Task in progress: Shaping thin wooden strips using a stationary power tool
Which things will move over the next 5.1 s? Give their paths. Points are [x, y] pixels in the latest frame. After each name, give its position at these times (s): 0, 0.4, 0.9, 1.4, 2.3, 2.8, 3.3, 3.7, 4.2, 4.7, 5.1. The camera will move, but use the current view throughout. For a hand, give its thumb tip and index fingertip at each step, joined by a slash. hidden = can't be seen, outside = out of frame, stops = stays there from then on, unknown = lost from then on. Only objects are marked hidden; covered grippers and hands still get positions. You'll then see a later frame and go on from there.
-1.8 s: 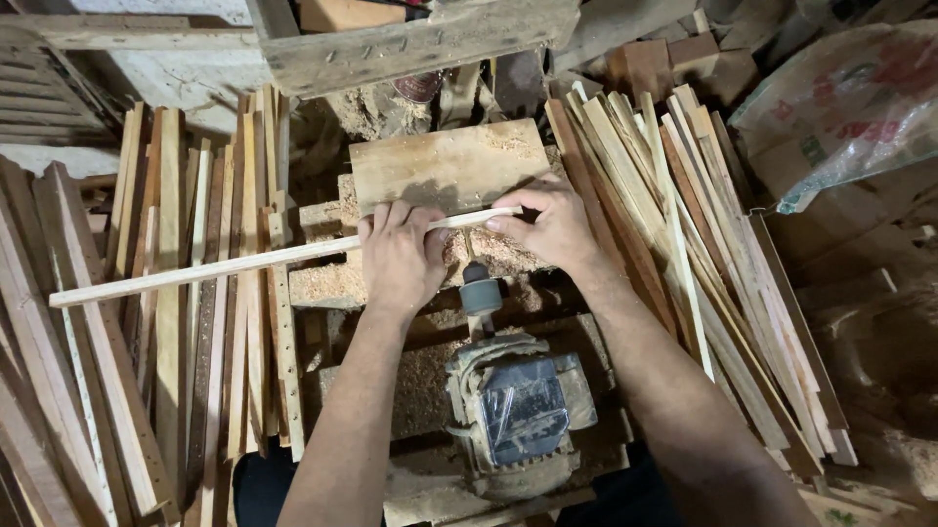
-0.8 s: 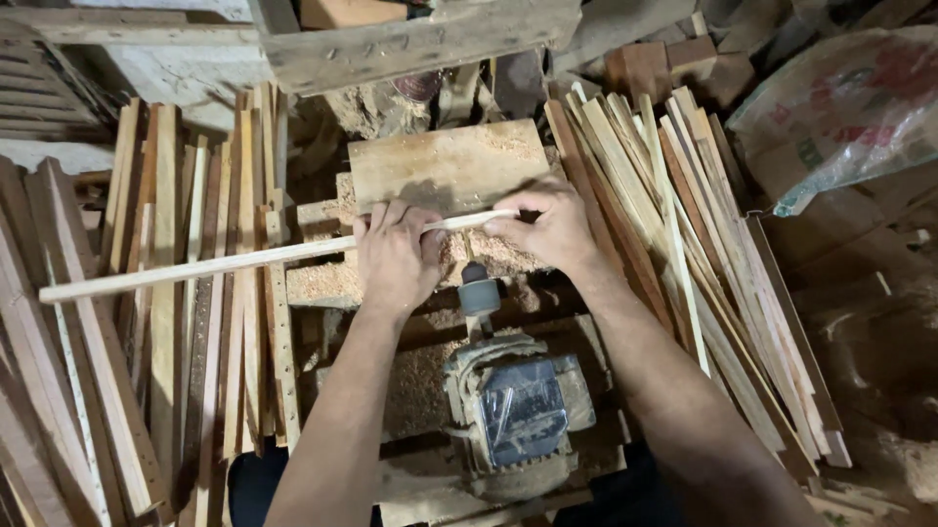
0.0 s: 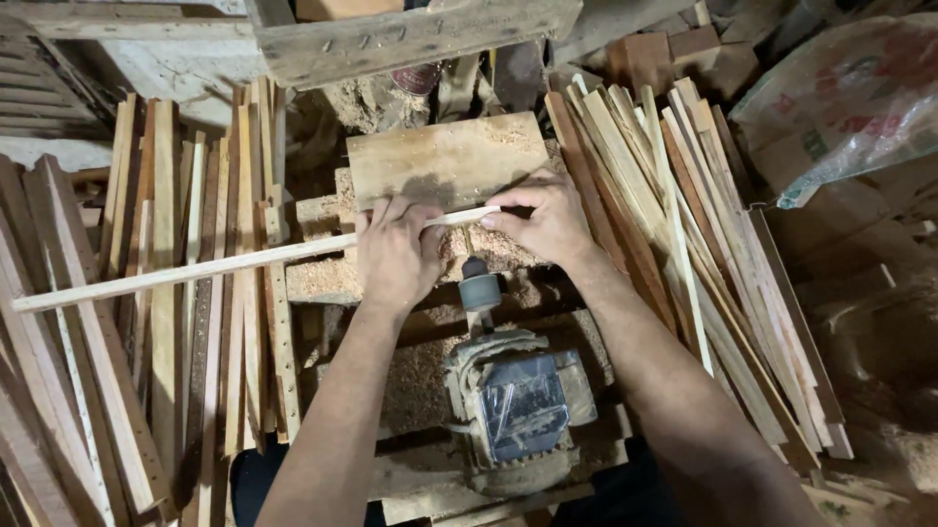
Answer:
thin pale wooden strip: [258, 259] [246, 263] [237, 259] [234, 262] [302, 265] [279, 342] [191, 376] [20, 387] [11, 378] hidden hidden
left hand: [438, 230]/[438, 221] [433, 226]/[432, 217] [440, 232]/[434, 222] [439, 234]/[435, 225] [328, 273]/[324, 255] [271, 389]/[269, 367] [171, 474]/[167, 447] [84, 491]/[103, 475] [68, 455]/[49, 430] [375, 340]/[353, 274] [751, 321]/[763, 259]
right hand: [485, 222]/[489, 206] [484, 227]/[487, 212] [476, 222]/[477, 207] [478, 227]/[479, 214] [519, 208]/[525, 197] [369, 236]/[392, 230] [178, 335]/[226, 310] [44, 416]/[88, 370] [39, 399]/[47, 366] [357, 325]/[335, 278] [763, 257]/[753, 253]

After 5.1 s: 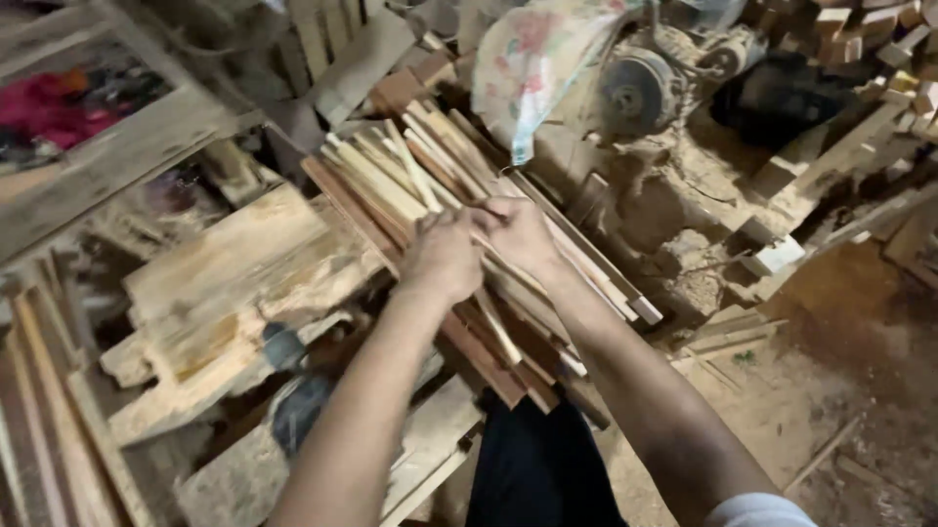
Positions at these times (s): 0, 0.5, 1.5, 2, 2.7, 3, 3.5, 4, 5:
flat yellowish wooden strip: hidden [566, 231] [336, 262] [301, 258] [326, 224] [336, 222] stops
left hand: [476, 260]/[469, 213] [537, 244]/[525, 219] [275, 245]/[282, 253] [145, 330]/[91, 345] [222, 314]/[209, 304] [228, 314]/[216, 298] [242, 312]/[232, 298] stops
right hand: [471, 210]/[463, 211] [538, 214]/[547, 211] [375, 263]/[392, 275] [319, 283]/[295, 261] [272, 279]/[254, 260] [267, 285]/[262, 265] [274, 283]/[268, 264] [280, 285]/[276, 267] [268, 288]/[265, 267]

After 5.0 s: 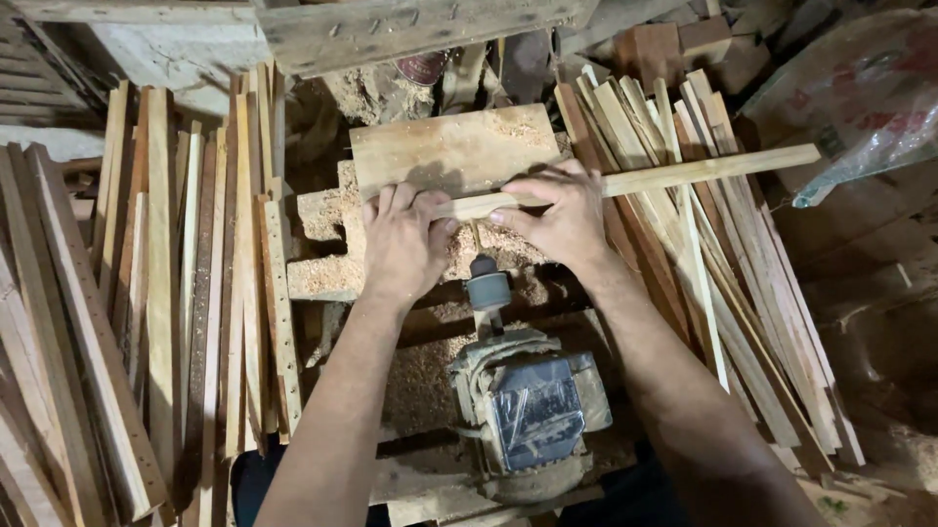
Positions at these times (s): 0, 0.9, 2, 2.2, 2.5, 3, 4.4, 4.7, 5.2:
flat yellowish wooden strip: [613, 184] [595, 186] [596, 192] [581, 184] [562, 190] [531, 195] [510, 205] [499, 198] [488, 202]
left hand: [453, 227]/[446, 207] [442, 224]/[437, 206] [443, 231]/[436, 214] [429, 224]/[423, 205] [425, 223]/[417, 203] [424, 225]/[417, 201] [447, 225]/[440, 211] stops
right hand: [497, 216]/[508, 192] [505, 213]/[518, 188] [507, 218]/[516, 194] [507, 203]/[517, 181] [511, 212]/[523, 186] [525, 210]/[539, 184] [508, 214]/[520, 196] [501, 204]/[513, 179] [498, 215]/[512, 192]

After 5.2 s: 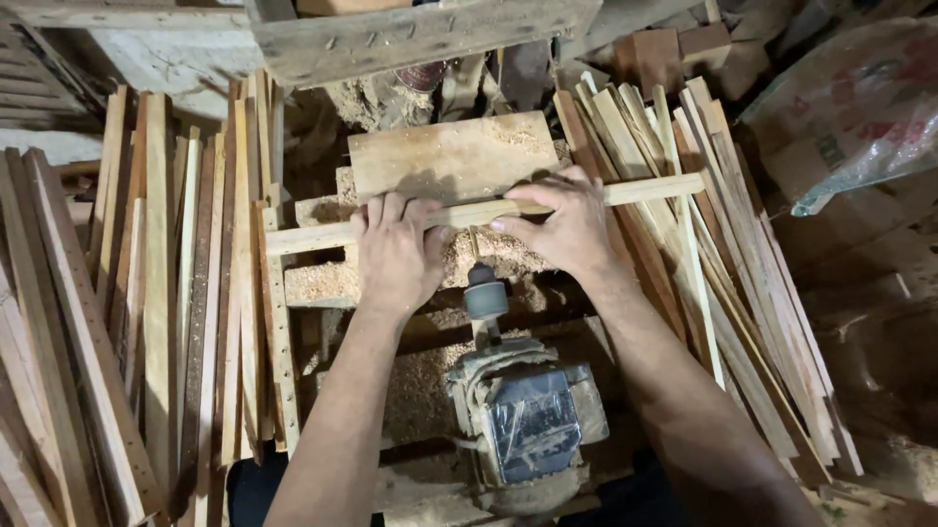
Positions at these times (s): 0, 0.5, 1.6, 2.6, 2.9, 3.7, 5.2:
flat yellowish wooden strip: [485, 212] [483, 216] [460, 219] [436, 220] [437, 222] [420, 219] [396, 225]

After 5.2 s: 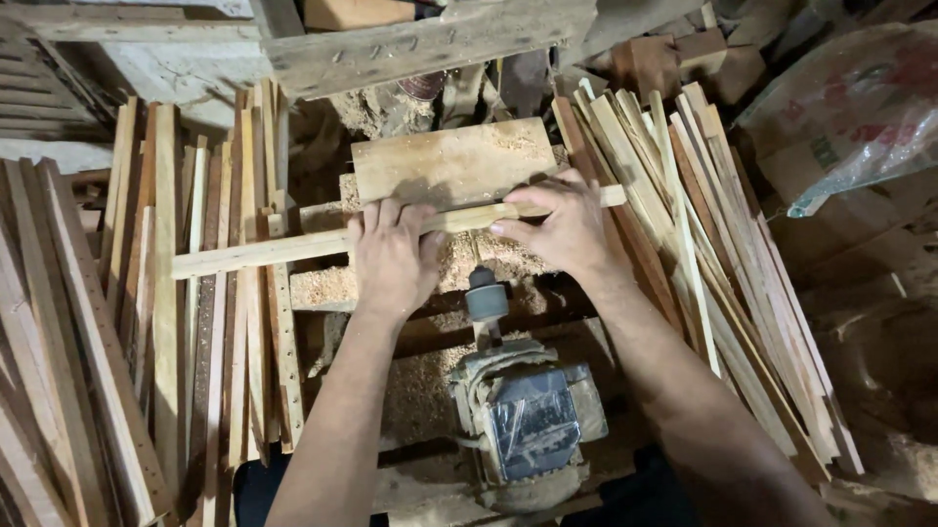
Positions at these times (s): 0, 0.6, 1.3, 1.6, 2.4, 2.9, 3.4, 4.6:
flat yellowish wooden strip: [399, 230] [397, 233] [373, 228] [327, 240] [290, 252] [286, 255] [267, 253] [253, 262]
left hand: [440, 240]/[429, 219] [438, 241]/[427, 221] [420, 241]/[406, 222] [446, 237]/[440, 219] [439, 239]/[431, 221] stops

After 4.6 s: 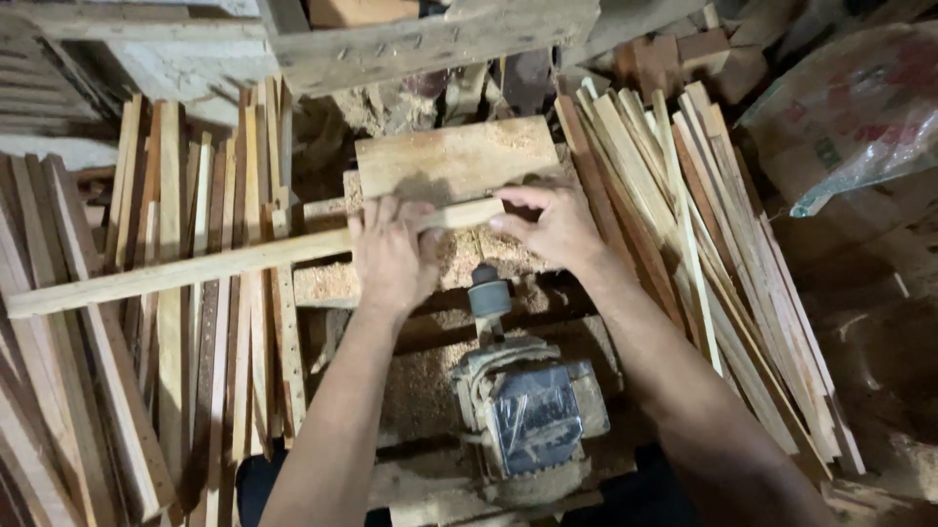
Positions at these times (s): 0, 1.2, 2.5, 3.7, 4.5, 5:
flat yellowish wooden strip: [256, 256] [239, 261] [315, 278] [51, 380] hidden hidden
left hand: [438, 236]/[430, 217] [445, 238]/[440, 222] [336, 304]/[322, 301] [66, 426]/[61, 403] [624, 269]/[615, 236] [799, 317]/[795, 279]
right hand: [489, 226]/[494, 199] [493, 232]/[491, 214] [439, 272]/[432, 248] [82, 388]/[48, 369] [632, 263]/[613, 230] [801, 265]/[804, 250]

